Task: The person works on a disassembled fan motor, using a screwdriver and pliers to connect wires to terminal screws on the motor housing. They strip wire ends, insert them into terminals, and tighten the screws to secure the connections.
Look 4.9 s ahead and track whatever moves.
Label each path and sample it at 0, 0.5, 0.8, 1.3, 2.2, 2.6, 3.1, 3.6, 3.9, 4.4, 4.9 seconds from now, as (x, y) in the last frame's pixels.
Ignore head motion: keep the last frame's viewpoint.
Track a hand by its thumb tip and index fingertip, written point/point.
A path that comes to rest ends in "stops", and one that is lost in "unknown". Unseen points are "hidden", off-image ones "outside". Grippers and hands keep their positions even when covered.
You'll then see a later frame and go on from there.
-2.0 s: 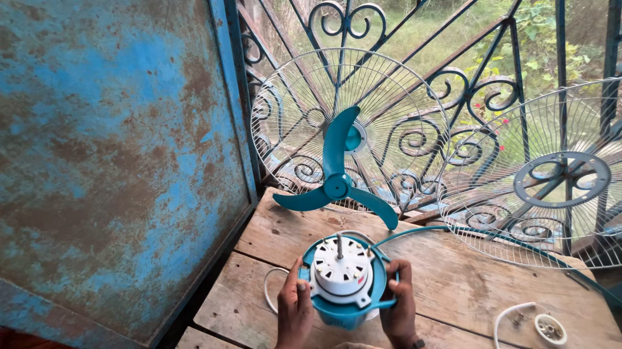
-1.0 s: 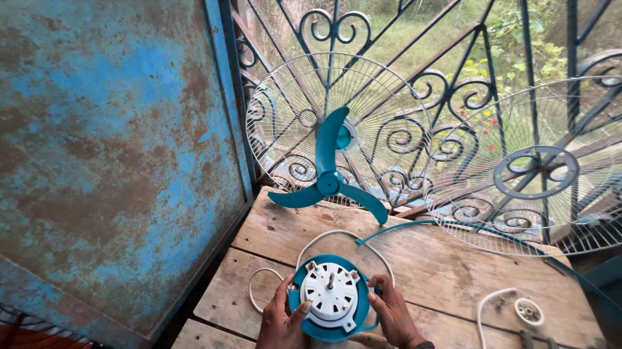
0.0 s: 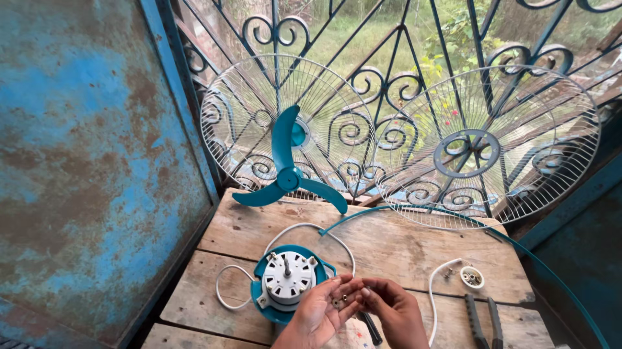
small metal screw: (339, 301) (353, 314) (347, 311) (348, 299) (340, 296) (338, 298) (336, 295) (341, 295) hidden hidden hidden
left hand: (334, 279)/(348, 278) (334, 279)/(361, 287) (327, 277)/(355, 284) (316, 272)/(346, 274) (332, 282)/(332, 266) (326, 283)/(326, 258) (333, 278)/(321, 266) (336, 283)/(328, 267) (339, 284)/(329, 258) (343, 290)/(333, 268) (348, 289)/(340, 268)
right hand: (368, 292)/(363, 282) (364, 315)/(365, 306) (352, 319)/(357, 312) (360, 309)/(356, 308) (346, 303)/(347, 300) (348, 293)/(339, 311) (347, 291)/(335, 305) (350, 289)/(339, 304) (350, 289)/(339, 304) (353, 290)/(337, 294) (357, 292)/(340, 298)

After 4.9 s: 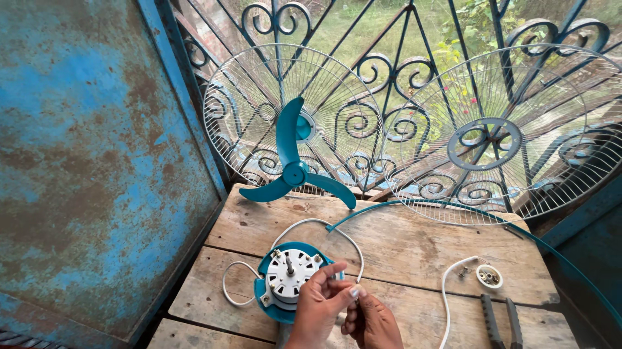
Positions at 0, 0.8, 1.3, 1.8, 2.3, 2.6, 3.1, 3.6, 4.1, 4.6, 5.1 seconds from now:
white fan motor in teal housing: (292, 277) (292, 277) (292, 277) (292, 277) (292, 277) (292, 277) (306, 278) (298, 275) (297, 277) (290, 283) (293, 285)
small metal screw: hidden (373, 291) (443, 288) (477, 276) (473, 276) hidden hidden hidden hidden hidden hidden
left hand: (354, 289)/(346, 267) (370, 288)/(362, 270) (445, 282)/(449, 270) (456, 279)/(459, 265) (447, 286)/(453, 271) (428, 295)/(430, 288) (286, 251)/(288, 237) (261, 247)/(273, 254) (259, 259)/(269, 269) (280, 235)/(279, 255) (294, 237)/(290, 246)
right hand: (365, 292)/(348, 297) (380, 290)/(364, 296) (452, 294)/(441, 300) (476, 278)/(483, 282) (473, 280)/(478, 279) (431, 293)/(432, 286) (333, 265)/(335, 253) (312, 256)/(317, 249) (322, 260)/(315, 257) (324, 301)/(320, 292) (324, 322)/(319, 302)

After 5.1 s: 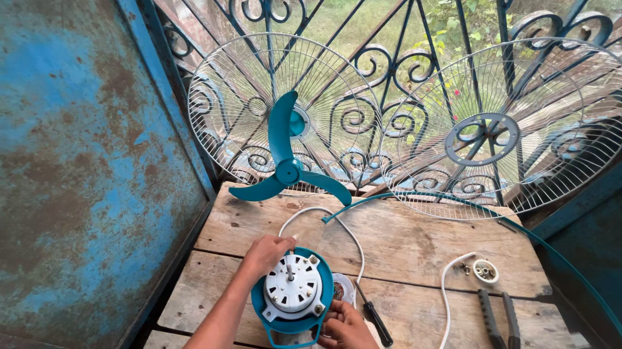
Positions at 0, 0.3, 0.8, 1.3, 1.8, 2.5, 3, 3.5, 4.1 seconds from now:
dark-handled pliers: (501, 323) (501, 323) (501, 323) (501, 323) (501, 323) (501, 323) (501, 323) (505, 324) (473, 313)
left hand: (294, 240)/(290, 249) (272, 228)/(272, 228) (311, 303)/(289, 253) (300, 273)/(292, 252) (299, 270)/(293, 251) (299, 271)/(293, 252) (300, 272)/(295, 253) (306, 274)/(293, 247) (300, 271)/(289, 247)
right hand: (326, 325)/(320, 304) (331, 303)/(335, 291) (314, 305)/(322, 304) (319, 318)/(319, 309) (312, 308)/(322, 305) (316, 311)/(319, 302) (394, 330)/(398, 315) (486, 327)/(520, 317) (480, 293)/(473, 283)

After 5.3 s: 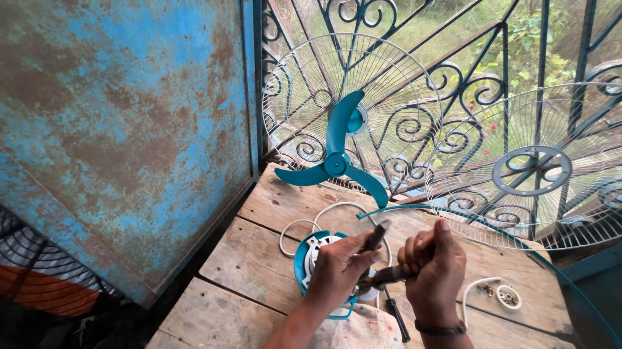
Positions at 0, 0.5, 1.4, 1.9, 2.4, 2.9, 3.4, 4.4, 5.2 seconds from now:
white fan motor in teal housing: (322, 262) (322, 262) (322, 262) (322, 262) (322, 262) (324, 266) (321, 269) (336, 267) (335, 266)
dark-handled pliers: (379, 269) (376, 269) (371, 255) (376, 259) (372, 254) (378, 250) (378, 257) (396, 258) (387, 301)
left hand: (380, 254)/(377, 234) (375, 264)/(374, 238) (361, 266)/(358, 254) (372, 278)/(362, 258) (367, 274)/(366, 248) (374, 286)/(366, 218) (375, 293)/(358, 235) (344, 293)/(327, 228) (341, 293)/(324, 228)
right hand: (448, 224)/(426, 252) (420, 224)/(411, 255) (347, 247)/(402, 220) (353, 256)/(389, 224) (341, 251)/(383, 222) (354, 254)/(376, 220) (358, 265)/(368, 220) (446, 233)/(417, 195) (387, 333)/(372, 323)

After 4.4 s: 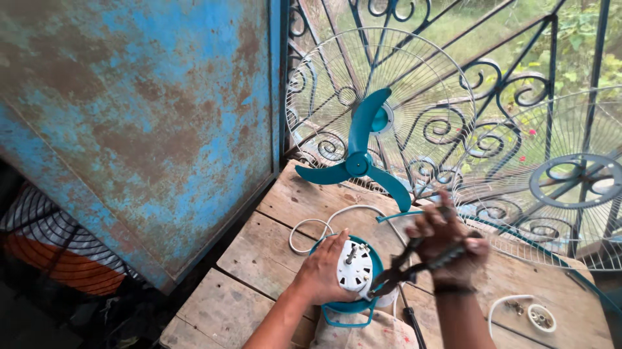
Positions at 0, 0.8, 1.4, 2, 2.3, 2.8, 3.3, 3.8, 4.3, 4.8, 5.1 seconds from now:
dark-handled pliers: (413, 266) (402, 309) (393, 344) (393, 344) (393, 344) (393, 344) (393, 344) (393, 344) (423, 340) (455, 336) (442, 300)
left hand: (357, 296)/(343, 228) (354, 296)/(340, 227) (356, 294)/(339, 225) (357, 293)/(340, 226) (356, 294)/(340, 225) (352, 294)/(340, 226) (358, 294)/(338, 225) (355, 293)/(340, 223) (334, 288)/(328, 249) (446, 305)/(443, 267) (435, 272)/(419, 260)
right hand: (470, 242)/(440, 200) (401, 339)/(386, 328) (367, 293)/(371, 293) (367, 295)/(373, 293) (367, 295)/(374, 293) (373, 300)/(371, 292) (365, 292)/(373, 295) (372, 298)/(374, 291) outside/(396, 345) (446, 336)/(436, 299) (458, 259)/(457, 244)

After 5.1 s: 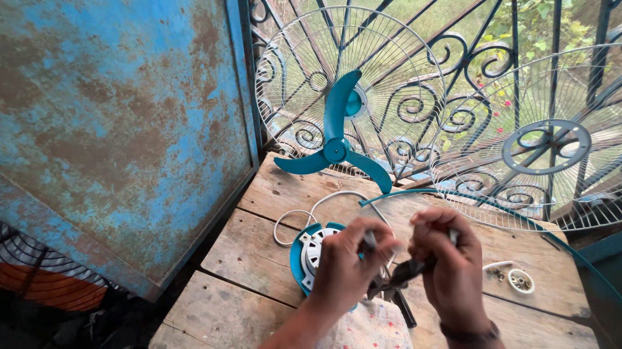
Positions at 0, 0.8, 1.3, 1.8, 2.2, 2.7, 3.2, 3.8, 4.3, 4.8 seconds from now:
dark-handled pliers: (398, 269) (372, 236) (378, 246) (379, 256) (372, 247) (375, 241) (384, 243) (371, 233) (380, 242) (380, 241)
left hand: (401, 245)/(387, 236) (401, 247)/(375, 246) (394, 277)/(369, 222) (384, 281)/(392, 243) (383, 287)/(377, 237) (384, 271)/(372, 239) (389, 265)/(391, 252) (391, 270)/(372, 225) (383, 273)/(384, 247) (385, 268)/(378, 239)
right hand: (424, 231)/(422, 216) (398, 197)/(390, 223) (398, 209)/(393, 229) (344, 260)/(401, 216) (366, 269)/(366, 211) (390, 247)/(356, 222) (358, 259)/(397, 200) (365, 255)/(352, 192) (395, 260)/(357, 240) (351, 240)/(382, 199)

